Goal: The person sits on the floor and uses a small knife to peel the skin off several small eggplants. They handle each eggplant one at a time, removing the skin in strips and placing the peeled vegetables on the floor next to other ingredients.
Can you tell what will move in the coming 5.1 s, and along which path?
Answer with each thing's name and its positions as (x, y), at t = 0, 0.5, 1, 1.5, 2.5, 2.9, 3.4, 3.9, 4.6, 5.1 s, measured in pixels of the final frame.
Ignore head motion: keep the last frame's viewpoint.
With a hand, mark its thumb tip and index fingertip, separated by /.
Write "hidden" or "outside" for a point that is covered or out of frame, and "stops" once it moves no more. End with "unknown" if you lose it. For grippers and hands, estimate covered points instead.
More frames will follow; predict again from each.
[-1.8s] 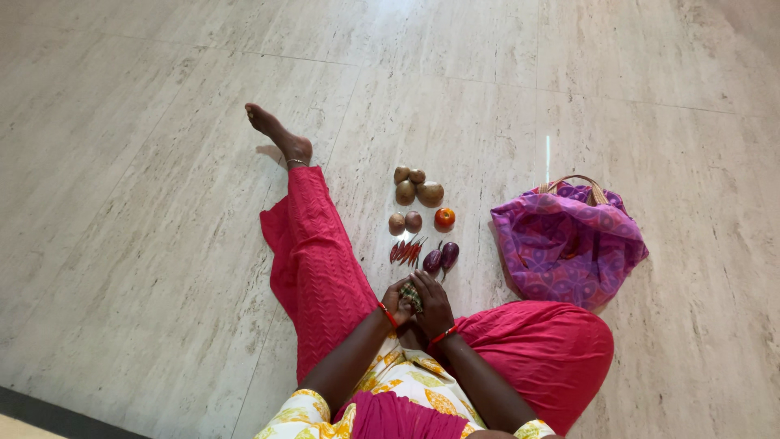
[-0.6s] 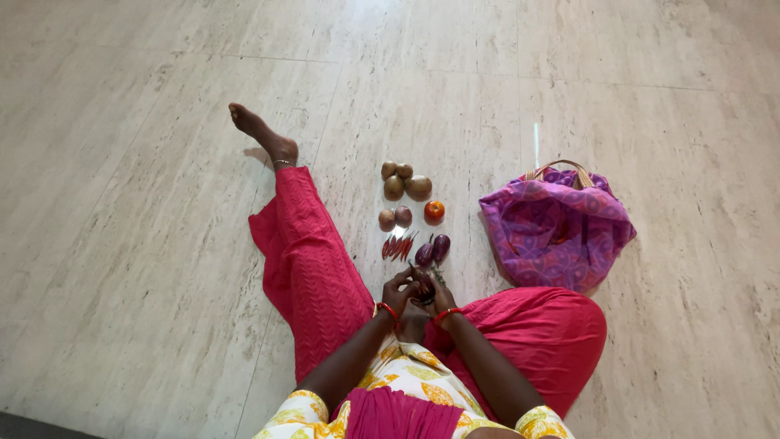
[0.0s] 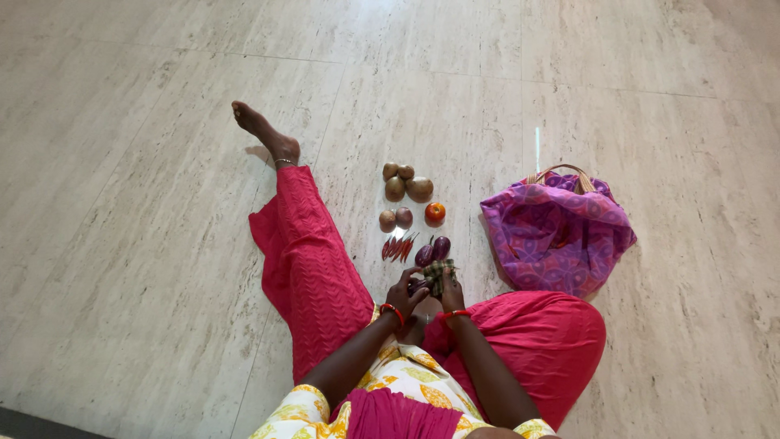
small purple eggplant: (419, 287) (422, 286) (425, 286) (411, 260) (439, 280) stops
green checked cloth: (438, 271) (449, 267) (461, 269) (435, 280) (439, 277) (438, 264) (456, 237) (478, 255) (452, 241) (442, 256)
left hand: (426, 288)/(420, 271) (430, 293)/(425, 279) (419, 279)/(430, 294) (402, 273)/(403, 268) (417, 305)/(415, 295) (426, 268)/(426, 262) (437, 233)/(450, 232) (453, 258)/(456, 247) (450, 246)/(462, 247) (430, 244)/(448, 238)
right hand: (446, 265)/(432, 267) (438, 264)/(438, 264) (457, 258)/(449, 253) (433, 268)/(436, 272) (438, 272)/(443, 269) (447, 262)/(456, 250) (480, 259)/(468, 243) (488, 258)/(488, 251) (461, 257)/(463, 233) (455, 256)/(471, 236)

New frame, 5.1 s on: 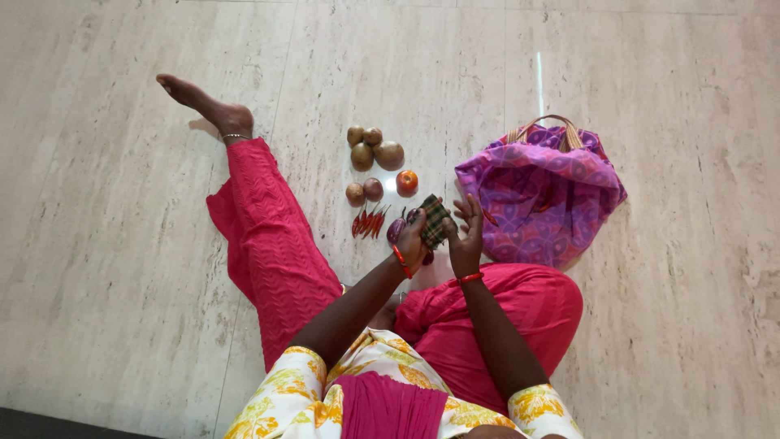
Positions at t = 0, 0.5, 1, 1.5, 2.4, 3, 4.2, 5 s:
left hand: (420, 209)/(439, 202) (415, 211)/(432, 207) (403, 205)/(424, 204) (418, 215)/(422, 207) (421, 214)/(426, 205) (421, 218)/(423, 204) (471, 245)/(474, 222) (471, 249)/(476, 226)
right hand: (447, 221)/(463, 199) (424, 231)/(420, 213) (415, 237)/(411, 215) (427, 233)/(432, 214) (426, 229)/(425, 217) (428, 224)/(427, 214) (484, 220)/(505, 191) (485, 204)/(503, 190)

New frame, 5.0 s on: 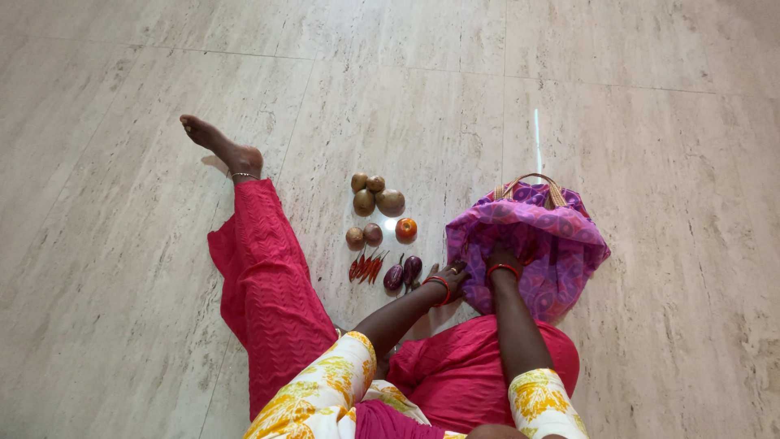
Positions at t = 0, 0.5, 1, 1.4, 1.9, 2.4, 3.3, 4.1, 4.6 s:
green checked cloth: hidden hidden hidden hidden (443, 274) (441, 276) hidden (406, 288) (410, 289)
red chili pepper: hidden hidden (490, 239) (436, 254) (389, 271) (409, 302) hidden (400, 277) (398, 279)
left hand: (466, 295)/(471, 273) (464, 291)/(472, 274) (453, 269)/(455, 256) (433, 258)/(435, 255) (381, 275)/(387, 279) (408, 284)/(406, 297) (399, 278)/(406, 282) (395, 277)/(400, 273) (386, 270)/(389, 268)
right hand: (480, 251)/(498, 238) (483, 256)/(489, 242) (475, 236)/(477, 233) (441, 248)/(441, 246) (436, 254)/(431, 256) (440, 278)/(439, 266) (402, 284)/(401, 275) (402, 275)/(403, 286) (407, 281)/(405, 283)

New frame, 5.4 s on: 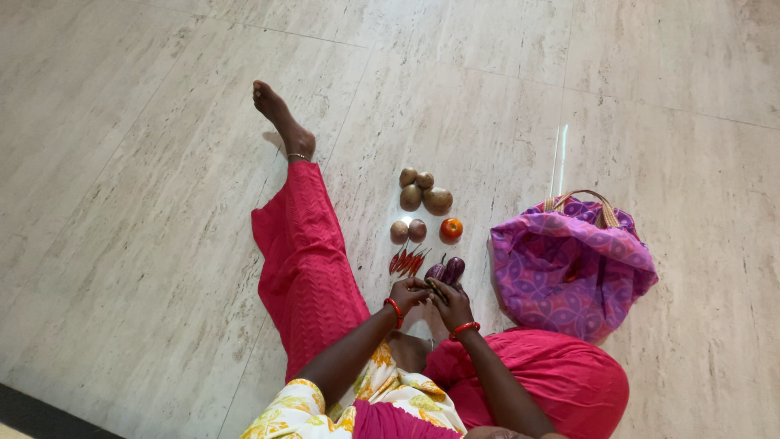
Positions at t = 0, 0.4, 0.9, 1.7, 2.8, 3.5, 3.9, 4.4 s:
red chili pepper: (429, 288) (438, 298) (424, 288) (424, 282) (427, 289) (401, 271) (423, 302) (423, 290)
left hand: (432, 289)/(429, 285) (429, 286)/(429, 283) (428, 287)/(425, 285) (419, 272)/(421, 274) (427, 290)/(425, 286) (393, 260)/(392, 264) (422, 286)/(419, 282) (418, 285)/(419, 282)

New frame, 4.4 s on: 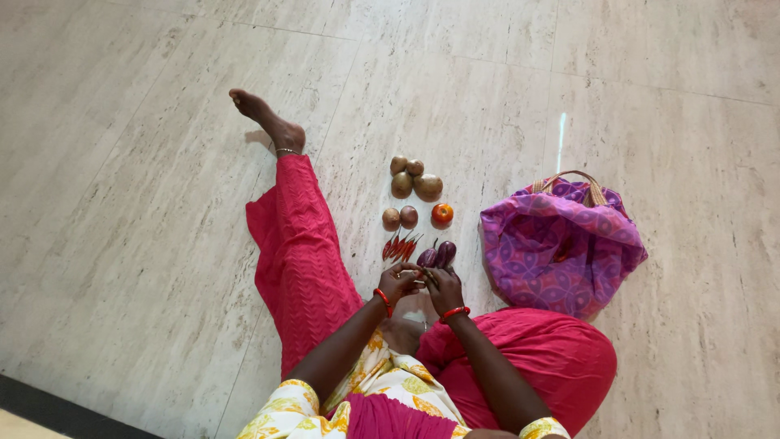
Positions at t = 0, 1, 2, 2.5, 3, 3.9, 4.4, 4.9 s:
green checked cloth: (428, 276) (429, 283) (420, 278) (423, 285) (426, 293) (427, 275) (430, 276) (441, 273)
red chili pepper: (422, 277) (399, 269) (412, 272) (418, 274) (403, 269) hidden hidden (426, 271)
left hand: (417, 272)/(418, 269) (391, 253)/(391, 251) (418, 276)/(411, 276) (414, 273)/(420, 271) (393, 256)/(397, 256) (427, 278)/(422, 280) (421, 273)/(422, 279) (421, 269)/(426, 269)
right hand: (426, 278)/(424, 269) (425, 279)/(425, 279) (418, 281)/(418, 272) (417, 273)/(421, 294) (422, 276)/(422, 291) (426, 287)/(424, 269) (430, 281)/(426, 270) (431, 275)/(434, 270)

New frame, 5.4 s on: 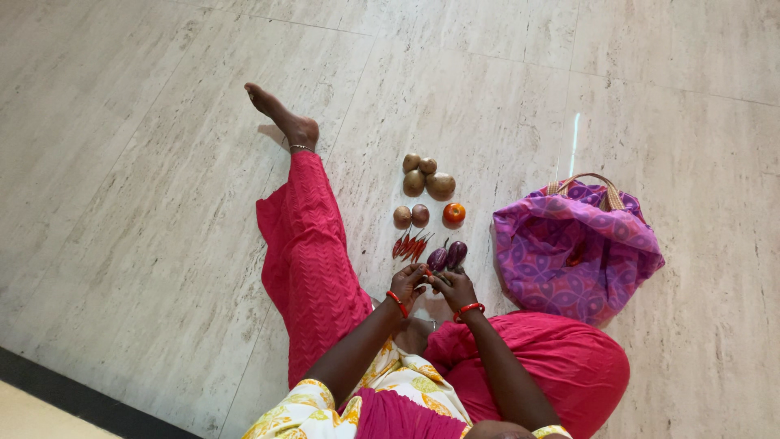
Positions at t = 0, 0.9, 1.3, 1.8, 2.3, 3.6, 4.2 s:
green checked cloth: (438, 283) (443, 272) (438, 275) (439, 280) (439, 283) (448, 265) (434, 277)
red chili pepper: (428, 273) (423, 272) (429, 280) (431, 285) (430, 275) (439, 287) (425, 273)
left hand: (422, 266)/(424, 267) (412, 258)/(411, 258) (428, 275)/(424, 272) (427, 275)/(425, 274) (428, 273)/(432, 268) (431, 278)/(427, 277) (428, 273)/(421, 273)
right hand: (431, 279)/(434, 283) (444, 268)/(439, 267) (436, 277)/(435, 267) (436, 281)/(434, 272) (434, 274)/(436, 284) (444, 267)/(446, 256) (428, 281)/(426, 269)

